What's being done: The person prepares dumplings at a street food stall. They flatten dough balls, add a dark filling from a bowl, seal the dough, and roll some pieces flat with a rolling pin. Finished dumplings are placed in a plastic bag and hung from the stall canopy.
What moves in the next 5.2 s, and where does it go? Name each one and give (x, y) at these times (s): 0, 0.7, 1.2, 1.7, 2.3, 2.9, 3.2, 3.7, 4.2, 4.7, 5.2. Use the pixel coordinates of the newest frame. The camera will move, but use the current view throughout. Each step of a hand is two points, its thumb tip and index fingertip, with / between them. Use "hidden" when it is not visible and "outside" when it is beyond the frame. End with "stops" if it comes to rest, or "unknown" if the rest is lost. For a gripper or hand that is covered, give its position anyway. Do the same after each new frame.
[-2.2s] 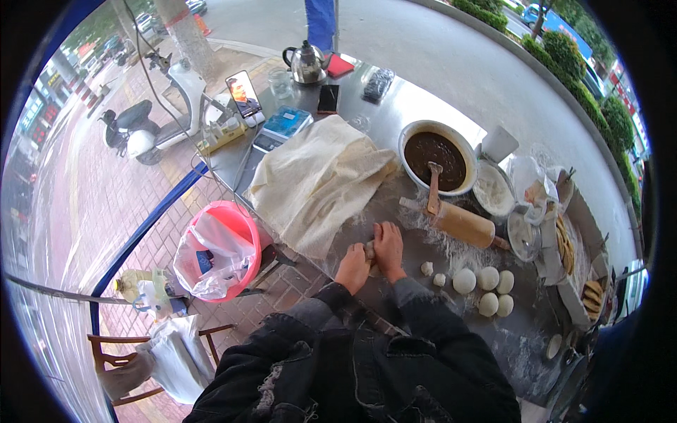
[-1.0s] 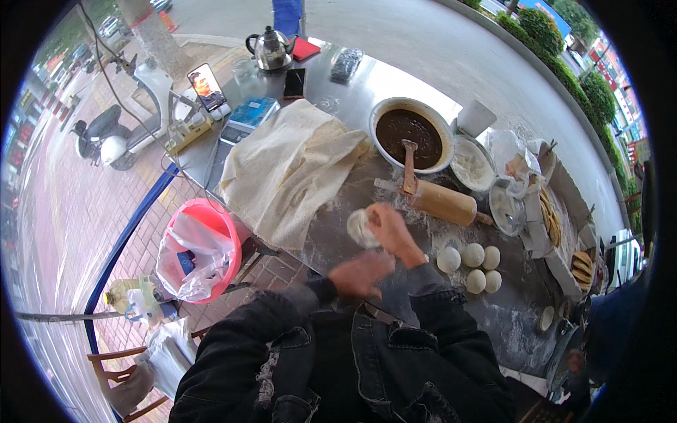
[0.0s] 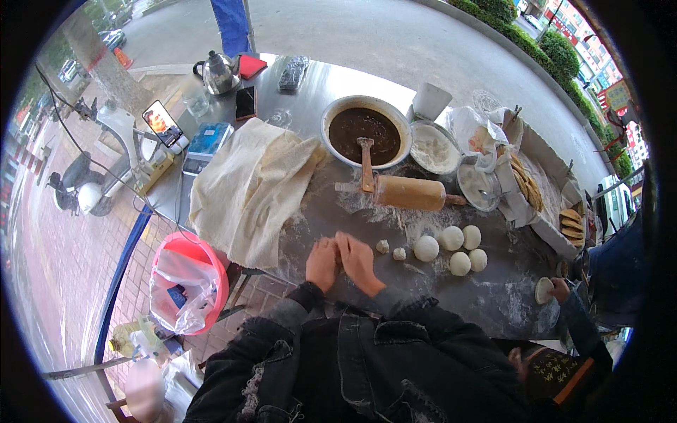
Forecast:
dough piece for stuffed bun: (338, 255) (329, 242) (329, 241) (329, 240) (334, 247) (334, 246) (335, 251) (337, 251) (334, 249) (341, 249) (332, 248)
left hand: (332, 258)/(334, 246) (329, 251)/(324, 240) (331, 251)/(325, 239) (330, 248)/(325, 237) (336, 256)/(332, 248) (332, 254)/(329, 244) (333, 255)/(332, 245) (334, 255)/(332, 243) (333, 257)/(329, 245) (338, 260)/(337, 238) (332, 262)/(319, 236)
right hand: (339, 236)/(340, 243) (332, 216)/(337, 222) (334, 214)/(338, 221) (333, 216)/(336, 224) (337, 232)/(340, 242) (336, 227)/(341, 233) (337, 232)/(340, 240) (336, 233)/(341, 239) (338, 226)/(343, 234) (344, 224)/(349, 231) (327, 233)/(334, 210)

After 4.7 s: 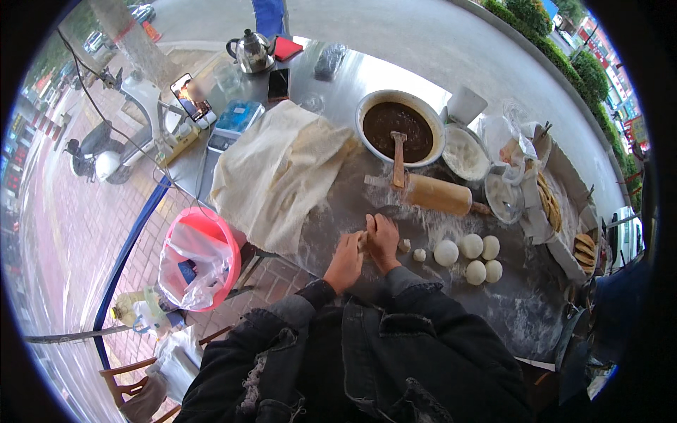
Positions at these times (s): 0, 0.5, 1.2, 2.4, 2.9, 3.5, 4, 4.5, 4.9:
dough piece for stuffed bun: (362, 242) (353, 241) (380, 229) (358, 189) (361, 180) (362, 163) (392, 148) (385, 149) (384, 188)
wooden-handled spatula: (399, 160) (399, 160) (399, 160) (404, 148) (421, 155) (408, 169) stops
left hand: (358, 253)/(359, 231) (351, 255)/(341, 227) (374, 237)/(374, 222) (358, 193)/(362, 182) (362, 174)/(369, 167) (362, 167)/(368, 149) (370, 118)/(401, 131) (359, 125)/(394, 132) (351, 166)/(387, 165)
right hand: (368, 217)/(372, 225) (350, 225)/(359, 202) (390, 234)/(390, 228) (403, 170)/(410, 160) (437, 172)/(433, 170) (410, 149)/(404, 124) (415, 161)/(408, 130) (395, 189)/(390, 154) (420, 226)/(417, 192)

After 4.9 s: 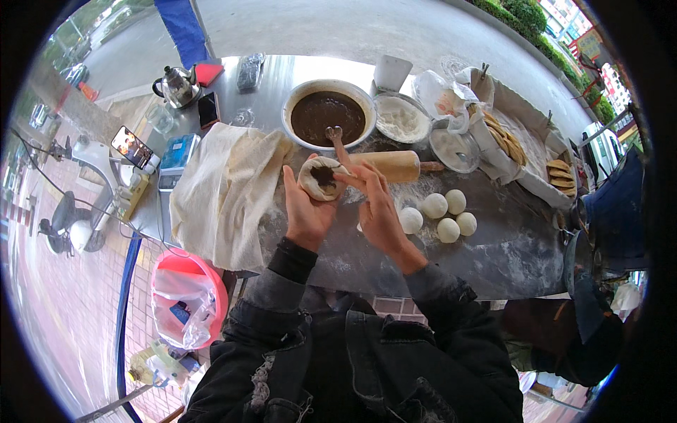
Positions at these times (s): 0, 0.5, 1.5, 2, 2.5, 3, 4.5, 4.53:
dough piece for stuffed bun: (322, 178) (323, 228) (330, 236) (323, 237) (321, 240) (322, 237) (336, 251) (335, 251)
small dough scrap: (381, 231) (381, 232) (336, 229) hidden hidden hidden hidden hidden
small dough scrap: (360, 226) (360, 226) (360, 226) (360, 226) (342, 221) (342, 226) hidden hidden
left hand: (284, 166)/(318, 154) (292, 217)/(319, 206) (295, 226)/(328, 213) (281, 227)/(321, 214) (278, 228)/(318, 215) (277, 229)/(316, 216) (337, 249)/(341, 237) (337, 250)/(341, 237)
right hand: (368, 202)/(353, 171) (383, 255)/(380, 237) (341, 229)/(335, 227) (374, 220)/(368, 216) (353, 221)/(347, 219) (352, 230)/(348, 226) (333, 281)/(333, 221) (332, 280)/(331, 223)

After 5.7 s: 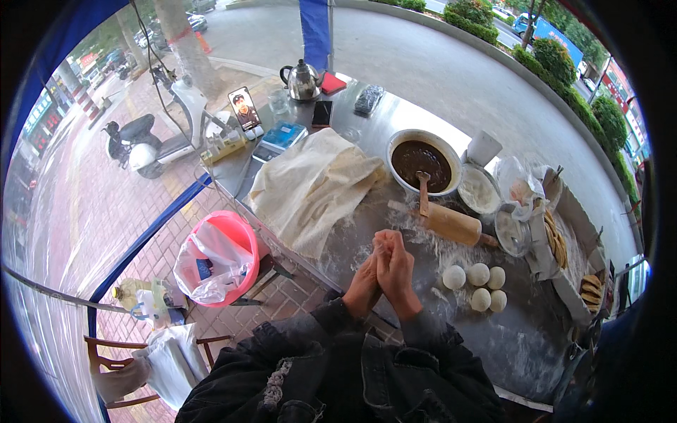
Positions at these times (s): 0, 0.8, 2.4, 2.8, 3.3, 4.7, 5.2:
dough piece for stuffed bun: (380, 251) (392, 258) (400, 256) (408, 265) (404, 267) (388, 253) (392, 258)
left hand: (382, 253)/(394, 247) (386, 245)/(400, 239) (394, 260)/(407, 248) (391, 258)/(408, 253) (392, 261)/(405, 250) (353, 238)/(363, 245) (347, 233)/(357, 237)
right hand: (367, 245)/(380, 233) (374, 260)/(388, 239) (395, 254)/(398, 242) (398, 257)/(397, 255) (400, 265)/(398, 245) (375, 248)/(384, 247) (367, 252)/(384, 236)

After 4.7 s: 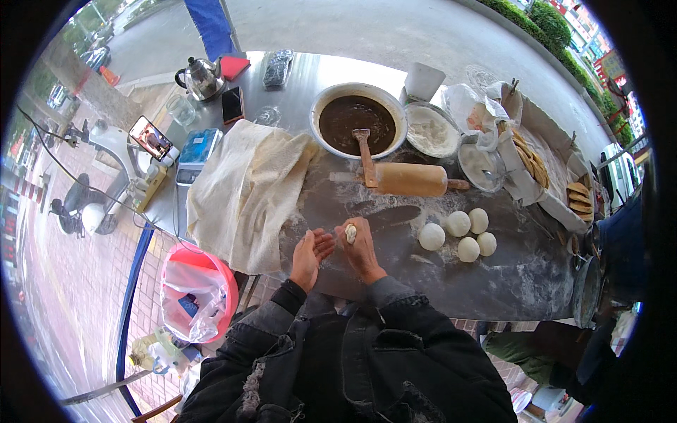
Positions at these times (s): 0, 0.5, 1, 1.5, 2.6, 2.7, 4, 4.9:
dough piece for stuffed bun: (351, 234) (358, 237) (364, 240) (370, 252) (414, 186) (414, 179) stops
large white dough ball: (432, 237) (432, 237) (432, 237) (432, 237) (432, 237) (432, 237) (411, 251) (398, 260)
wooden rolling pin: (410, 180) (410, 180) (410, 180) (398, 176) (495, 223) (495, 224) (435, 216) (437, 236)
left hand: (308, 230)/(322, 231) (301, 225)/(313, 225) (369, 247)/(363, 222) (377, 254)/(367, 236) (430, 205)/(430, 187) (435, 222)/(438, 202) (408, 251)/(397, 223) (387, 270)/(384, 241)
right hand: (335, 233)/(344, 228) (329, 240)/(340, 215) (445, 213)/(441, 208) (445, 180)/(442, 168) (492, 262)/(499, 256) (493, 264)/(501, 258) (447, 255)/(452, 249) (439, 277)/(446, 269)

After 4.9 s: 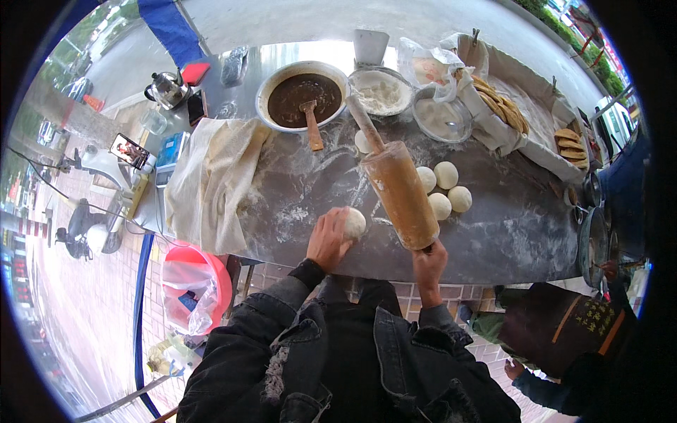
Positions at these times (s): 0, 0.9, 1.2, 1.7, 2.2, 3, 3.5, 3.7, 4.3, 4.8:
large white dough ball: (350, 223) hidden hidden (295, 191) stops
wooden rolling pin: (400, 196) (382, 200) (339, 213) (326, 222) (325, 217) (333, 230) (334, 236) (321, 206) (318, 193) (319, 194)
left hand: (354, 239)/(346, 208) (349, 196)/(332, 168) (272, 206)/(258, 175) (276, 218)/(273, 214) (276, 226)/(274, 218) (283, 240)/(281, 234) (285, 247)/(282, 241) (272, 223)/(270, 215) (271, 211)/(269, 207) (270, 211)/(269, 203)
right hand: (412, 240)/(420, 231) (401, 241)/(409, 228) (386, 231)/(390, 223) (372, 212)/(373, 208) (373, 203)/(372, 198) (381, 214)/(381, 210) (378, 216)/(379, 214) (368, 187)/(364, 183) (362, 177)/(360, 173) (361, 176)/(358, 170)

